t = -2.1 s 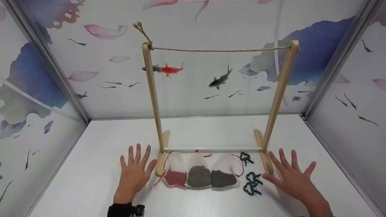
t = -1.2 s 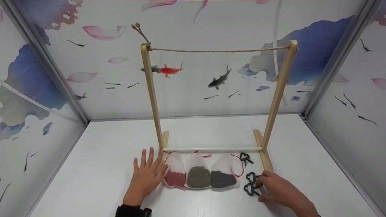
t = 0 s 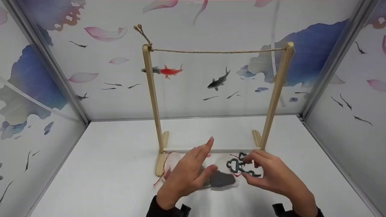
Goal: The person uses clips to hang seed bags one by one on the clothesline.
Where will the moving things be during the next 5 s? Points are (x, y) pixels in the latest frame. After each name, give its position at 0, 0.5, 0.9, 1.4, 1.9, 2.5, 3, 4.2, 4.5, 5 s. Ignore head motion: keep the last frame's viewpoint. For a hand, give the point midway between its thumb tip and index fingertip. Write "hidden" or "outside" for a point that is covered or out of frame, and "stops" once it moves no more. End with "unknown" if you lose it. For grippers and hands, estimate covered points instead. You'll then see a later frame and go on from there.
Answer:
dark green plastic clip: (235, 166) (225, 169) (224, 170) (221, 169) (222, 166) (224, 167) (226, 166) (245, 148) stops
left hand: (216, 154) (227, 168) (227, 171) (225, 170) (226, 168) (227, 169) (228, 169) (225, 163) (224, 163) (224, 159)
right hand: (245, 171) (235, 171) (234, 171) (231, 168) (232, 166) (232, 165) (233, 165) (257, 149) stops

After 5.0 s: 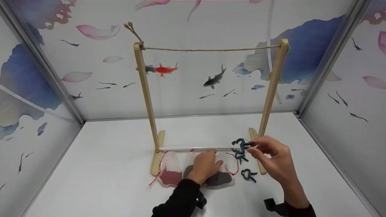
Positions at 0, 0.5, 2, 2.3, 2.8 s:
dark green plastic clip: (241, 145) (242, 143) (260, 95) (266, 59) (262, 50)
mesh bag of dark gray seeds: (223, 174) (222, 174) (226, 129) (230, 104) (232, 83)
left hand: (220, 158) (218, 163) (228, 123) (227, 97) (229, 77)
right hand: (251, 148) (251, 147) (271, 98) (278, 62) (274, 50)

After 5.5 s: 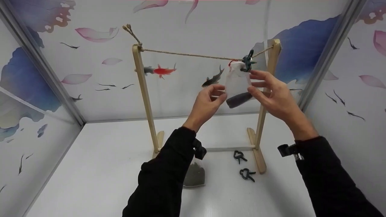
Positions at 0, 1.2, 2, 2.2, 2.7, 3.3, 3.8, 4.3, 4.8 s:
dark green plastic clip: (247, 174) (247, 174) (245, 173) (245, 174) (243, 174) (229, 174) (227, 176) (225, 175) (217, 162)
left hand: (229, 93) (217, 152) (225, 167) (226, 169) (227, 171) (232, 174) (233, 178) (231, 175) (224, 165)
right hand: (251, 83) (248, 169) (253, 178) (253, 179) (252, 179) (239, 177) (237, 178) (234, 176) (232, 165)

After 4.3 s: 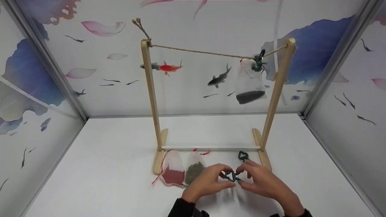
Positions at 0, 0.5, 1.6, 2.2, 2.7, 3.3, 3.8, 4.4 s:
dark green plastic clip: (232, 177) (225, 164) (230, 167) (232, 166) stops
left hand: (236, 176) (230, 166) (233, 169) (233, 169) (210, 154) (193, 158) stops
right hand: (239, 177) (237, 166) (238, 168) (241, 167) stops

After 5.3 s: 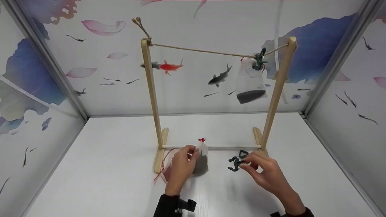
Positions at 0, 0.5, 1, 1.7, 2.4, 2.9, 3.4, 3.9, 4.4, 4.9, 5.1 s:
dark green plastic clip: (236, 163) (237, 164) (239, 143) (244, 52) (225, 59) (224, 61) (224, 62) (224, 67) (226, 62) (223, 65) (223, 65)
mesh bag of green seeds: (201, 160) (205, 154) (210, 143) (217, 88) (212, 84) (213, 85) (215, 83) (217, 85) (219, 86) stops
left hand: (201, 152) (205, 148) (211, 133) (213, 79) (208, 72) (210, 69) (213, 68) (217, 67) (220, 69) (216, 77) (214, 84)
right hand: (243, 166) (243, 167) (250, 146) (259, 54) (239, 57) (237, 56) (235, 59) (233, 62) (231, 61) (241, 66) (250, 87)

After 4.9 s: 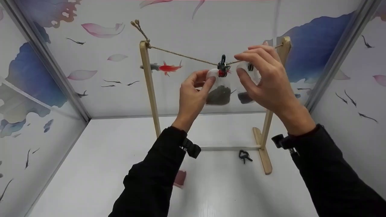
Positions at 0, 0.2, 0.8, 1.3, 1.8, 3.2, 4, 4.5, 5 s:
dark green plastic clip: (245, 156) (245, 156) (245, 156) (245, 156) (241, 153) (226, 176) (221, 179) (220, 177) (220, 176)
left hand: (215, 78) (213, 84) (203, 132) (207, 146) (217, 159) (220, 177) (221, 183) (220, 179) (220, 178)
right hand: (239, 66) (248, 87) (247, 144) (242, 156) (243, 163) (233, 179) (226, 182) (225, 180) (226, 178)

